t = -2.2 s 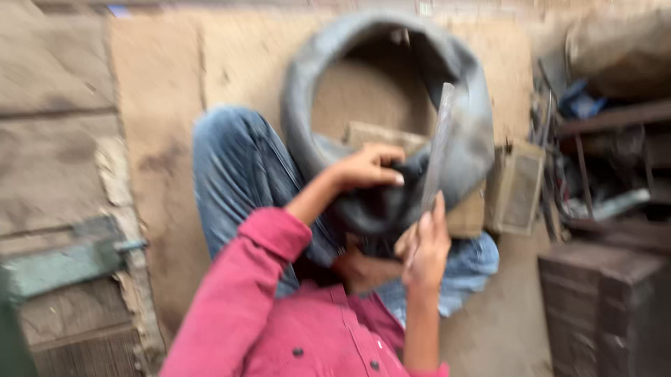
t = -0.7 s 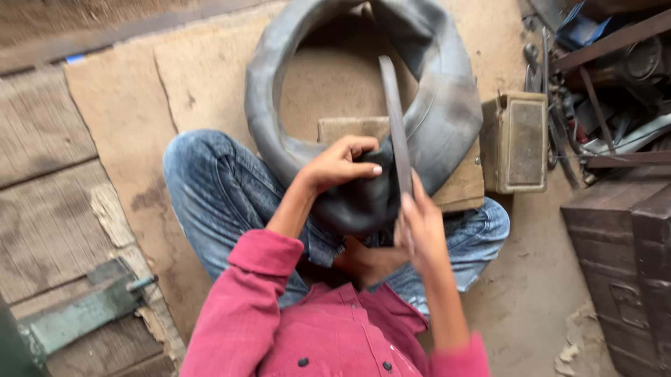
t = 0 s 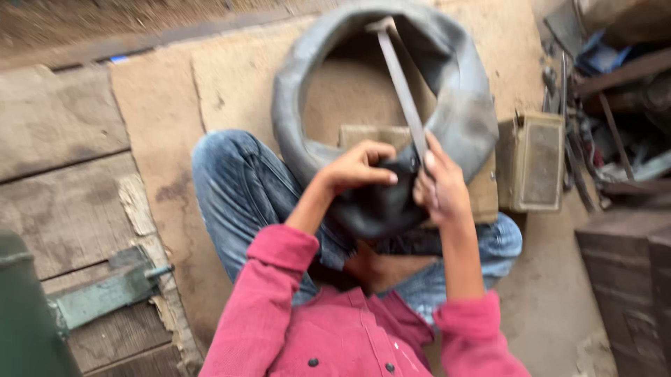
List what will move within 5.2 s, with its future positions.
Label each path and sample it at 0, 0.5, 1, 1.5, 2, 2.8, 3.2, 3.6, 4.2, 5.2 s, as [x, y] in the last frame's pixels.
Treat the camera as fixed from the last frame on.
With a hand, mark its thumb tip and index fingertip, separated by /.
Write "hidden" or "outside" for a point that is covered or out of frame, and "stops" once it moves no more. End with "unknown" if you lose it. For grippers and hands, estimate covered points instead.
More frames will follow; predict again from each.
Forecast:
long metal file: [409, 107] [408, 125] [406, 136] [411, 155] [420, 192] [435, 199] [420, 195] [439, 209] [412, 160] [423, 159]
left hand: [394, 182]/[390, 175] [399, 182]/[386, 175] [395, 181]/[389, 177] [391, 178]/[379, 175] [390, 183]/[382, 179] [392, 151]/[388, 142] [401, 163]/[395, 142] [416, 170]/[417, 154] [393, 128]/[409, 139] [413, 145]/[398, 141]
right hand: [429, 151]/[422, 128] [421, 172]/[419, 149] [421, 193]/[418, 169] [420, 219]/[421, 195] [440, 252]/[433, 229] [447, 265]/[448, 237] [431, 262]/[433, 235] [442, 284]/[445, 255] [425, 233]/[425, 213] [426, 218]/[430, 198]

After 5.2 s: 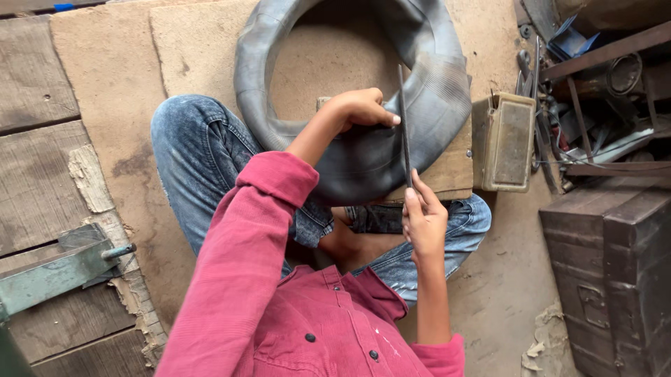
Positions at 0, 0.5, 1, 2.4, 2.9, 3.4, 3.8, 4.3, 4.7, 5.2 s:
grey rubber inner tube: [430, 103] [428, 104] [423, 98] [423, 100] [414, 91] [421, 100] [403, 118] [391, 123] [410, 108] [403, 108]
long metal file: [406, 136] [396, 166] [398, 172] [388, 98] [419, 46] [403, 25] [399, 34] [392, 42] [393, 123] [397, 146]
left hand: [395, 123]/[380, 120] [382, 128]/[393, 114] [373, 131]/[386, 107] [372, 130]/[385, 108] [419, 155]/[357, 102] [394, 136]/[375, 118] [365, 73]/[343, 86] [385, 136]/[367, 101] [373, 120]/[364, 92] [373, 116]/[361, 91]
right hand: [408, 194]/[412, 175] [402, 224]/[402, 207] [423, 223]/[421, 211] [409, 160]/[416, 144] [417, 91]/[421, 100] [414, 68]/[404, 85] [405, 76]/[399, 88] [398, 74]/[399, 56] [431, 146]/[418, 132] [418, 212]/[419, 189]

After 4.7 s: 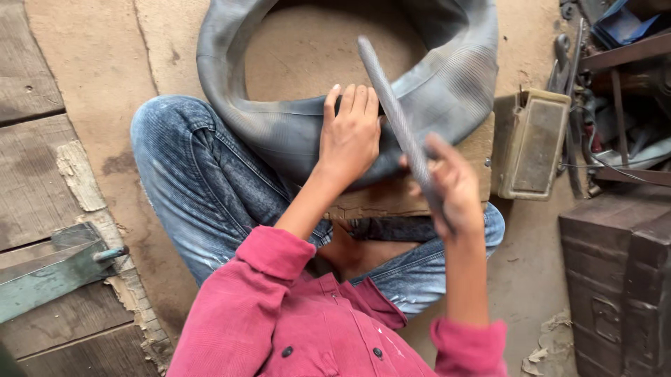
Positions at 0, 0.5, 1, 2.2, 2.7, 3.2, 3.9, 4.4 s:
grey rubber inner tube: [421, 110] [414, 110] [431, 107] [435, 98] [434, 92] [431, 92] [428, 89] [428, 83]
long metal file: [401, 126] [403, 149] [395, 99] [391, 79] [419, 97] [392, 86] [392, 89] [389, 82]
left hand: [379, 120]/[371, 88] [379, 116]/[367, 87] [390, 121]/[381, 109] [388, 115]/[380, 107] [390, 113]/[378, 98] [389, 113]/[382, 100] [389, 105]/[379, 98] [391, 102]/[380, 92]
right hand: [442, 157]/[428, 137] [421, 225]/[423, 198] [411, 144]/[407, 121] [405, 122]/[405, 108] [431, 172]/[434, 147] [407, 121]/[405, 111] [411, 131]/[411, 118] [405, 108]/[406, 101]

